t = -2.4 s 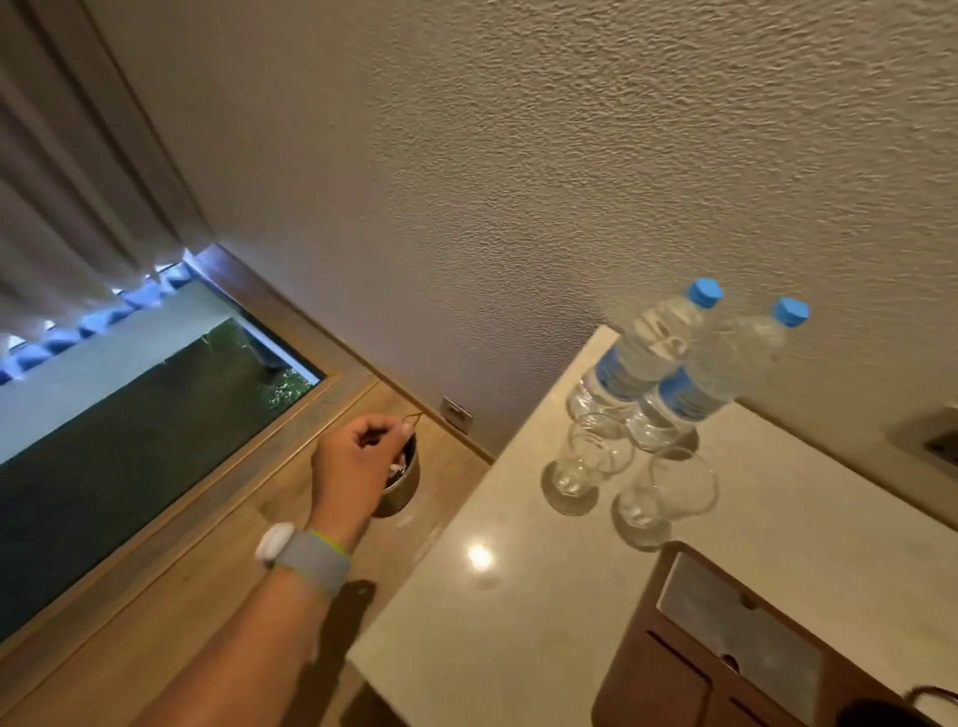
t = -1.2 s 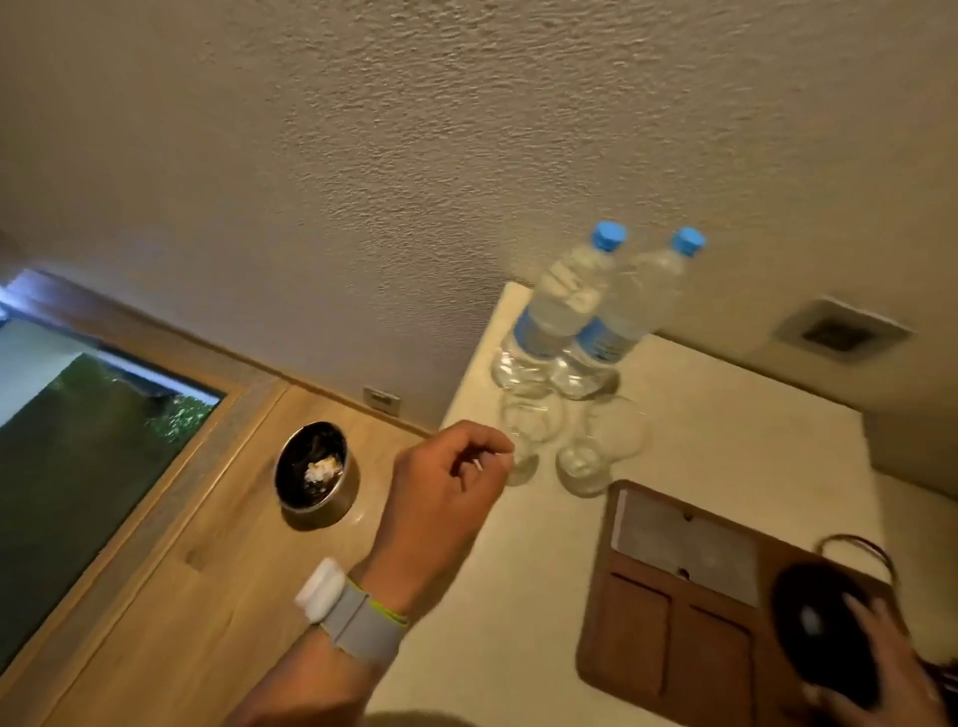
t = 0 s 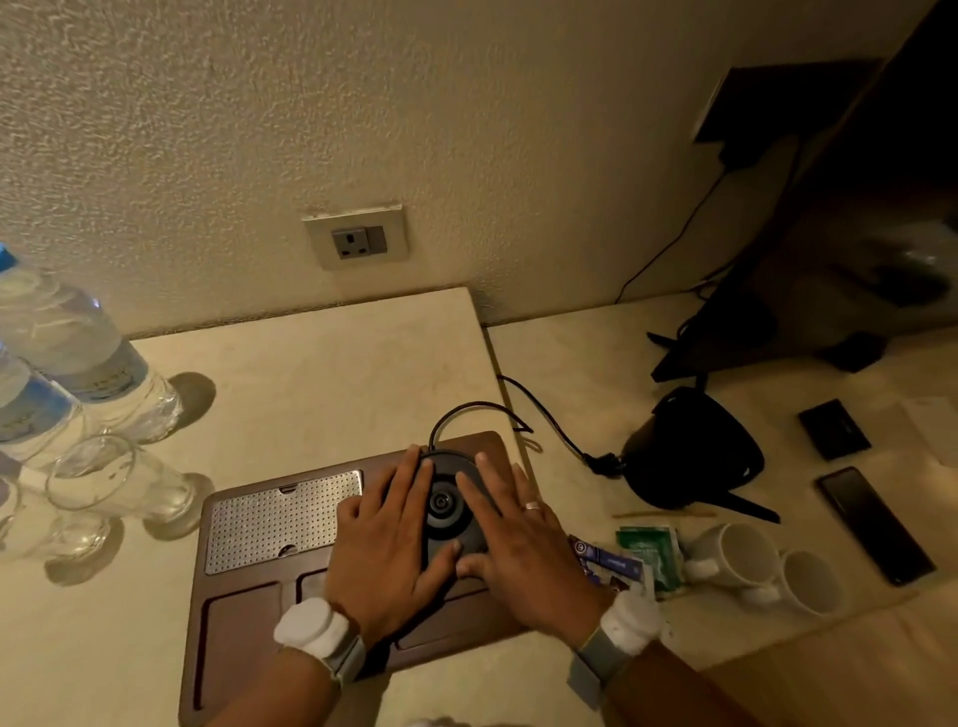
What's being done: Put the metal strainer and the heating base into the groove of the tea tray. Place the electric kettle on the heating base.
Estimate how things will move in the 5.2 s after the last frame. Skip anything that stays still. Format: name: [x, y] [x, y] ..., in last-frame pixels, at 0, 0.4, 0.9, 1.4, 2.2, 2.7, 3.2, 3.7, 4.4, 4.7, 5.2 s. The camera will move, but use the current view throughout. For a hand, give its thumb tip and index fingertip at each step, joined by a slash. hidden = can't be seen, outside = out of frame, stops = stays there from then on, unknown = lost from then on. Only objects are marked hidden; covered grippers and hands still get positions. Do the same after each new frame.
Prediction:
bunch of blue sachets: [605, 564] [605, 564] [605, 564] [597, 582] [587, 587] stops
green tea bag: [656, 552] [656, 552] [656, 552] [656, 552] [635, 541] hidden hidden hidden hidden [611, 516] [610, 516]
left hand: [457, 537]/[425, 470] [451, 534]/[434, 469] [448, 534]/[440, 467] [521, 605]/[544, 551] [545, 640]/[587, 624] [535, 628]/[566, 619] [529, 625]/[559, 620] [524, 624]/[557, 621] [527, 623]/[559, 625] [527, 624]/[559, 625] [521, 628]/[558, 630]
right hand: [453, 562]/[460, 471] [463, 556]/[466, 473] [508, 600]/[497, 526] [588, 592]/[578, 558] [648, 566]/[667, 519] [649, 544]/[670, 527] [644, 563]/[661, 549] [646, 535]/[652, 512] [651, 531]/[644, 503] [626, 554]/[624, 521] [623, 532]/[631, 509]

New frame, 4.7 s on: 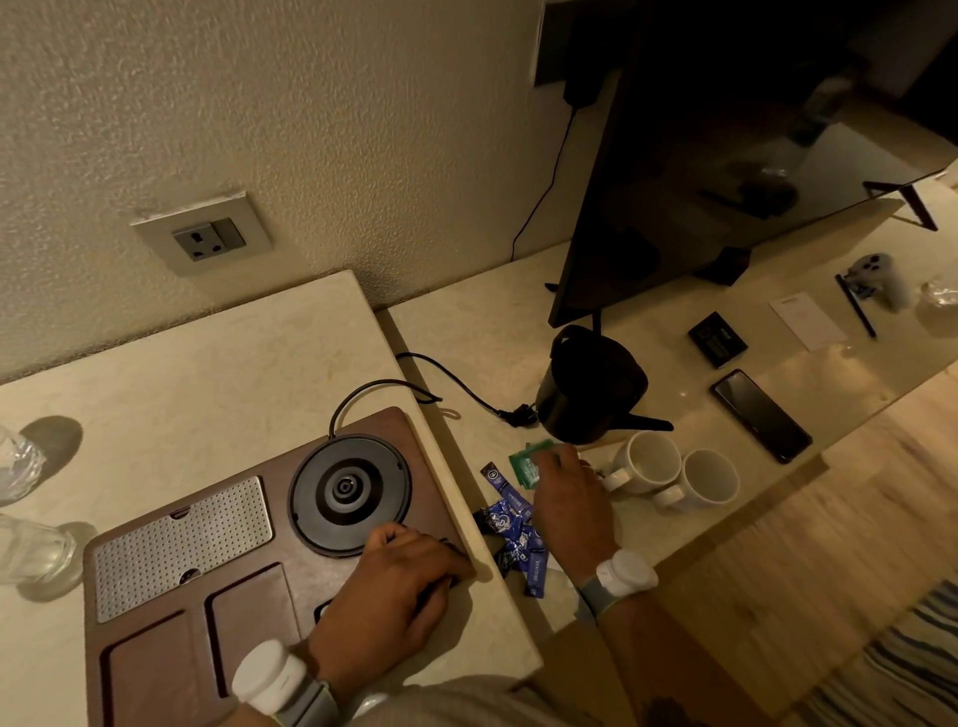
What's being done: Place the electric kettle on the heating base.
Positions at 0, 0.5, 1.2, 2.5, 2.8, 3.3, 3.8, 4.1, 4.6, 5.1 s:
black electric kettle: [590, 387] [590, 387] [579, 385] [332, 482] [333, 472] [336, 466] [337, 463] [335, 464] [324, 469] [323, 471]
round black kettle lid: [600, 372] [600, 372] hidden [325, 459] [325, 447] [332, 444] [320, 360] [363, 346] [306, 458] [303, 470]
left hand: [444, 580]/[473, 573] [439, 586]/[472, 578] [423, 564]/[457, 551] [360, 552]/[283, 466] [375, 550]/[294, 475] [189, 465]/[186, 423] [224, 433]/[231, 406] [215, 433]/[224, 405] [221, 449]/[215, 409] [237, 471]/[212, 429]
right hand: [545, 493]/[539, 463] [533, 473]/[537, 450] [606, 343]/[596, 311] [325, 430]/[287, 362] [326, 390]/[317, 335] [319, 352]/[314, 329] [300, 304]/[291, 305] [322, 307]/[314, 317] [290, 452]/[291, 441] [323, 485]/[316, 447]

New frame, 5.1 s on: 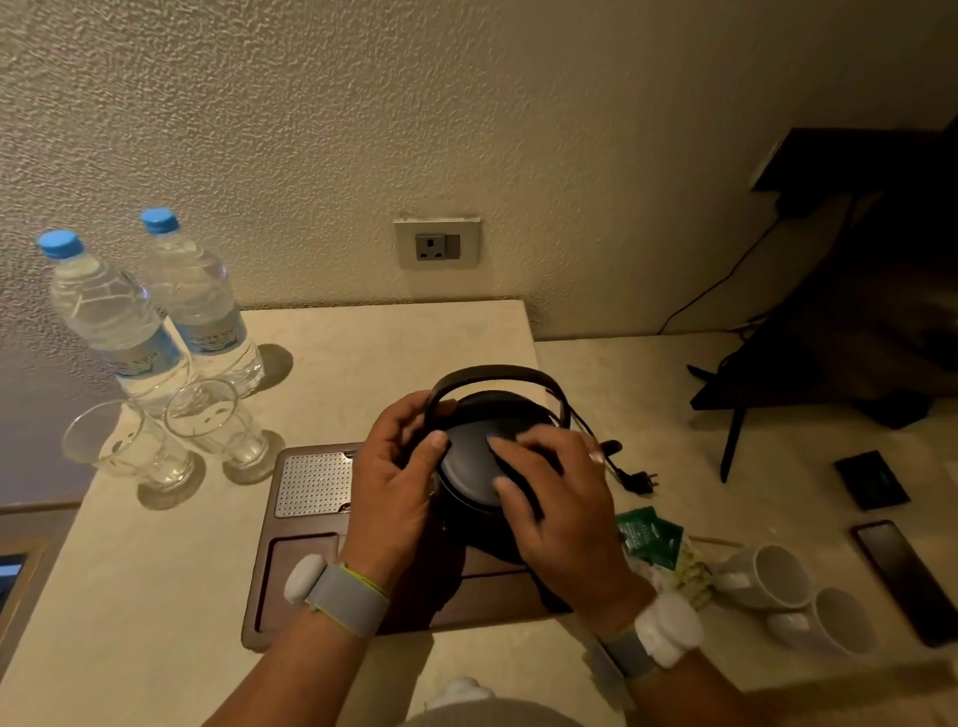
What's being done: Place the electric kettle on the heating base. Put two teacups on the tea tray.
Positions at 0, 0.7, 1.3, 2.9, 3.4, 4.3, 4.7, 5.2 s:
white teacup: [766, 577] [766, 577] [766, 577] [310, 541] [286, 453] [307, 453] [284, 456] [283, 456]
white teacup: [831, 622] [831, 622] [831, 622] [433, 583] [366, 450] [380, 450] [360, 453] [362, 458]
left hand: [437, 436]/[432, 396] [438, 442]/[435, 399] [457, 493]/[429, 478] [289, 575]/[266, 523] [284, 494]/[260, 411] [294, 490]/[265, 409] [260, 520]/[222, 431] [418, 652]/[454, 654]
right hand: [507, 473]/[507, 439] [529, 513]/[541, 468] [639, 564]/[643, 526] [417, 582]/[393, 556] [335, 486]/[344, 481] [351, 487]/[369, 478] [341, 508]/[365, 463] [470, 607]/[472, 605]

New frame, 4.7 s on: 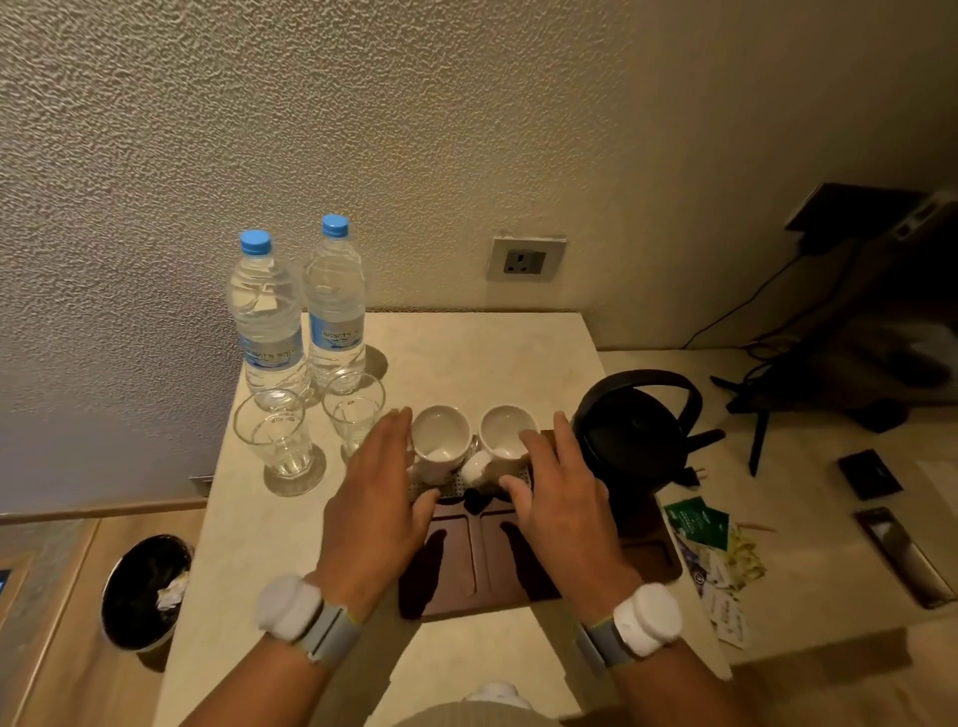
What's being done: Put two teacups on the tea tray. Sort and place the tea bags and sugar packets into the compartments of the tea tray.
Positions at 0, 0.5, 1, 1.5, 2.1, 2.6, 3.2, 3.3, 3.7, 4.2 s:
bunch of blue sachets: [689, 564] [689, 564] [689, 564] [689, 564] [691, 556] [694, 539] [760, 516] [775, 523] [764, 537] [740, 531]
green tea bag: [707, 526] [707, 526] [707, 526] [707, 526] [707, 526] [707, 526] [707, 526] [707, 526] [707, 526] [745, 500]
yellow tea bags: [741, 562] [741, 562] [741, 562] [741, 562] [741, 562] [741, 562] [741, 562] [741, 562] [752, 551] [765, 538]
left hand: [436, 495]/[407, 414] [609, 598]/[648, 595] [720, 606]/[762, 616] [756, 601]/[786, 609] [709, 576]/[738, 577] [712, 598]/[749, 600] [742, 569]/[772, 571] [757, 567]/[789, 563] [756, 553]/[770, 538] [740, 550]/[755, 541]
right hand: [507, 484]/[525, 445] [628, 566]/[627, 565] [742, 630]/[742, 601] [733, 561]/[747, 547] [675, 597]/[677, 539] [666, 581]/[656, 547] [721, 549]/[720, 526] [755, 550]/[757, 534] [762, 515]/[784, 532] [790, 528]/[790, 525]

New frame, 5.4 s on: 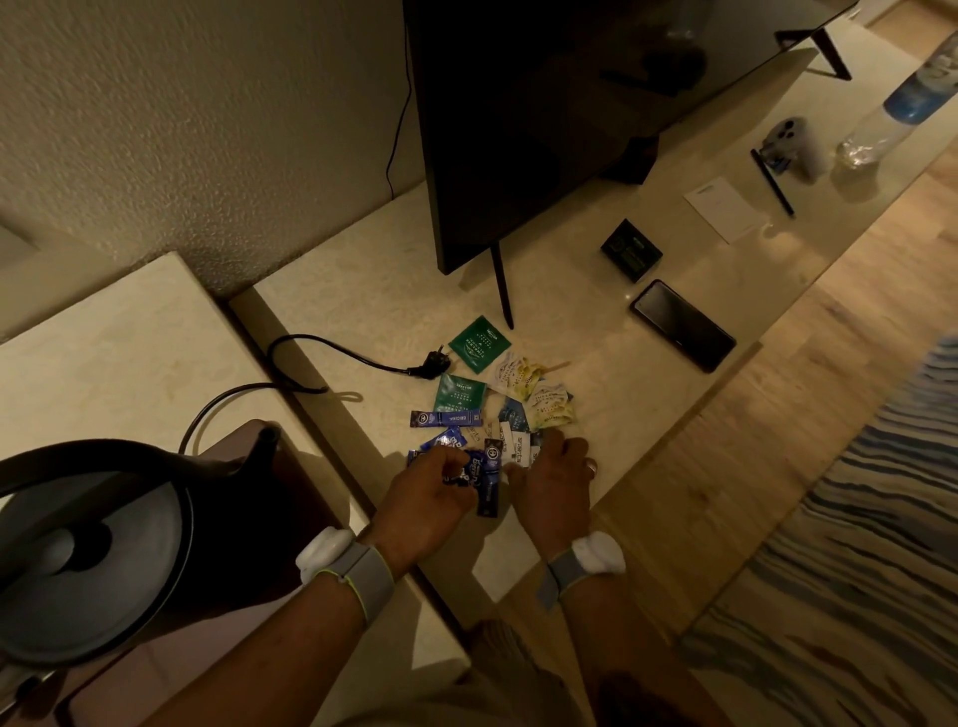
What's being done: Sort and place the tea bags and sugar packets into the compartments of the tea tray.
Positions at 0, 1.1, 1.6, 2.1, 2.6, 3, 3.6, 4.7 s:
bunch of white sugar packets: [519, 448] [531, 414] [468, 439] outside outside outside outside outside
left hand: [469, 487]/[469, 458] [468, 464]/[472, 436] [444, 423]/[481, 410] [102, 616]/[257, 556] outside outside outside outside
right hand: [512, 463]/[548, 442] [531, 423]/[547, 408] [472, 415]/[454, 394] [148, 650]/[144, 523] outside outside outside outside

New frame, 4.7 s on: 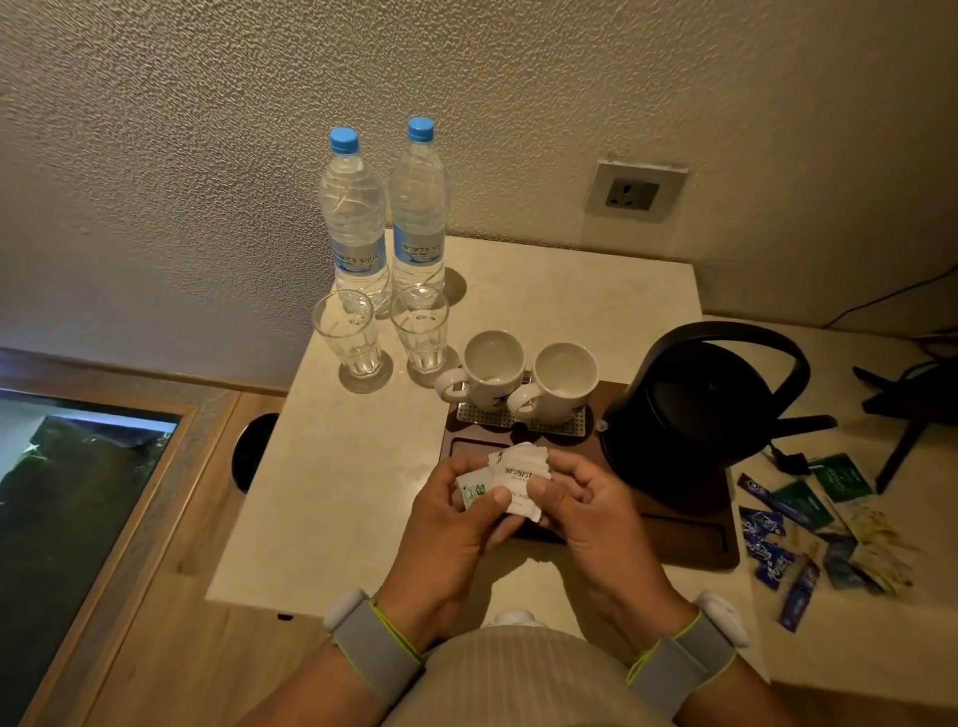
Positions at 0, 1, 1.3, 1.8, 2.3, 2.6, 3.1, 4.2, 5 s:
bunch of white sugar packets: [519, 478] [478, 451] stops
small white and green sachet: [476, 489] [441, 443] [440, 456] [439, 479] [432, 468] [427, 460] [607, 533] [740, 536] [736, 523]
brown sugar packets: [801, 541] [801, 541] [801, 541] [801, 541] [801, 541] [801, 541] [801, 541] hidden [833, 537]
left hand: [509, 490]/[497, 462] [452, 441]/[459, 426] [465, 458]/[456, 425] [452, 469]/[453, 443] [453, 463]/[443, 436] [451, 460]/[440, 434] [639, 543]/[638, 551] [741, 549]/[773, 535] [777, 548]/[770, 525]
right hand: [531, 483]/[532, 454] [483, 446]/[490, 440] [477, 455]/[493, 417] [484, 466]/[507, 414] [483, 471]/[506, 424] [497, 471]/[516, 428] [619, 549]/[611, 542] [793, 527]/[834, 535] [861, 523]/[883, 501]

